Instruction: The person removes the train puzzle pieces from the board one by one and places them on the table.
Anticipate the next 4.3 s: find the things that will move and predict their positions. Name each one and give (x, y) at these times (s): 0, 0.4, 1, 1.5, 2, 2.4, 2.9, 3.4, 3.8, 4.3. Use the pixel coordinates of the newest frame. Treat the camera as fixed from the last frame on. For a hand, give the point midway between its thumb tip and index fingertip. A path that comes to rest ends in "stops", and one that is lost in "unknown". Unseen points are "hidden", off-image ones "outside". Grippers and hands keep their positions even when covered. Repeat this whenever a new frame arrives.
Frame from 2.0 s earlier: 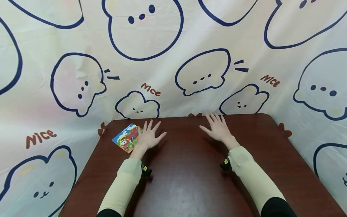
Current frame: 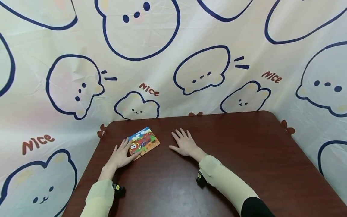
train puzzle board: (142, 143) (150, 144) (157, 146) (158, 146) (162, 147) (167, 146) (170, 144) (173, 143) stops
white and red-brown corner puzzle piece: (147, 132) (156, 134) (164, 136) (165, 136) (169, 137) (174, 136) (178, 135) (181, 134) stops
blue and white sky puzzle piece: (139, 136) (148, 137) (156, 138) (157, 138) (161, 139) (166, 138) (170, 135) stops
blue and yellow corner puzzle piece: (132, 140) (140, 140) (149, 140) (150, 140) (153, 141) (159, 139) (162, 137) stops
red and green edge puzzle piece: (150, 138) (159, 141) (166, 144) (167, 144) (171, 146) (176, 145) (180, 142) stops
left hand: (133, 146) (139, 147) (147, 147) (149, 147) (153, 148) (157, 147) (161, 142) (163, 142) (164, 143) unknown
right hand: (167, 139) (163, 142) (162, 144) (163, 145) (166, 146) (172, 145) (175, 143) (178, 142) (178, 142) (177, 137)

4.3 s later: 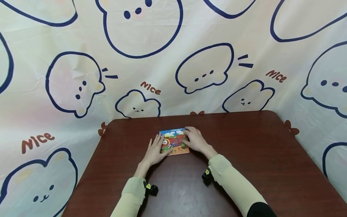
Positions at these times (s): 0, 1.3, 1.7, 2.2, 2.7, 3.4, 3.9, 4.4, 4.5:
white and red-brown corner puzzle piece: (182, 133) hidden hidden hidden (181, 134) (181, 133) (181, 133) (192, 134) (196, 133)
right hand: (178, 137) (173, 135) (174, 135) (174, 134) (176, 133) (179, 132) (179, 133) (191, 132) (194, 131)

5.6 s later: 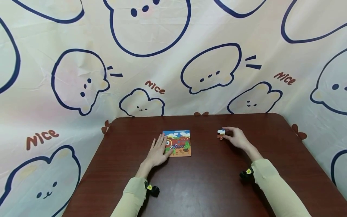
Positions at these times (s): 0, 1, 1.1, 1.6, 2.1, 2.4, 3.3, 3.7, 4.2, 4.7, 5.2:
right hand: (219, 132) (222, 129) (219, 127) (197, 129) (181, 133) (175, 134) stops

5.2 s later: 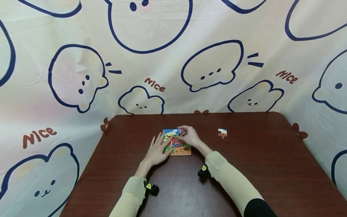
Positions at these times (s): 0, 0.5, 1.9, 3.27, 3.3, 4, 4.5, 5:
blue and white sky puzzle piece: (176, 132) (176, 131) (207, 131) stops
right hand: (174, 133) (174, 131) (205, 131) (207, 127) (206, 127) (177, 129) (170, 133) (169, 134)

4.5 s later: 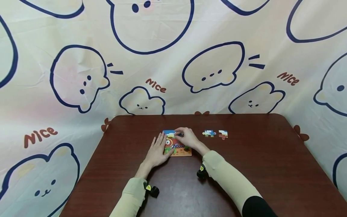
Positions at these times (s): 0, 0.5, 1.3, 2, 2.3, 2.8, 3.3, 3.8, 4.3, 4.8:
blue and yellow corner puzzle piece: (169, 134) (169, 134) (169, 134) (168, 134) (168, 134) (169, 133) (174, 132) (190, 130) (199, 132) (199, 133)
right hand: (171, 134) (170, 134) (168, 135) (166, 133) (166, 133) (167, 133) (173, 131) (188, 129) (197, 130) (198, 132)

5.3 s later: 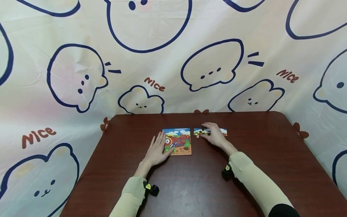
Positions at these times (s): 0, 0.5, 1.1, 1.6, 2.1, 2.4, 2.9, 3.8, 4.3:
left hand: (166, 140) (169, 144) (172, 148) stops
right hand: (197, 129) (188, 137) (181, 143) stops

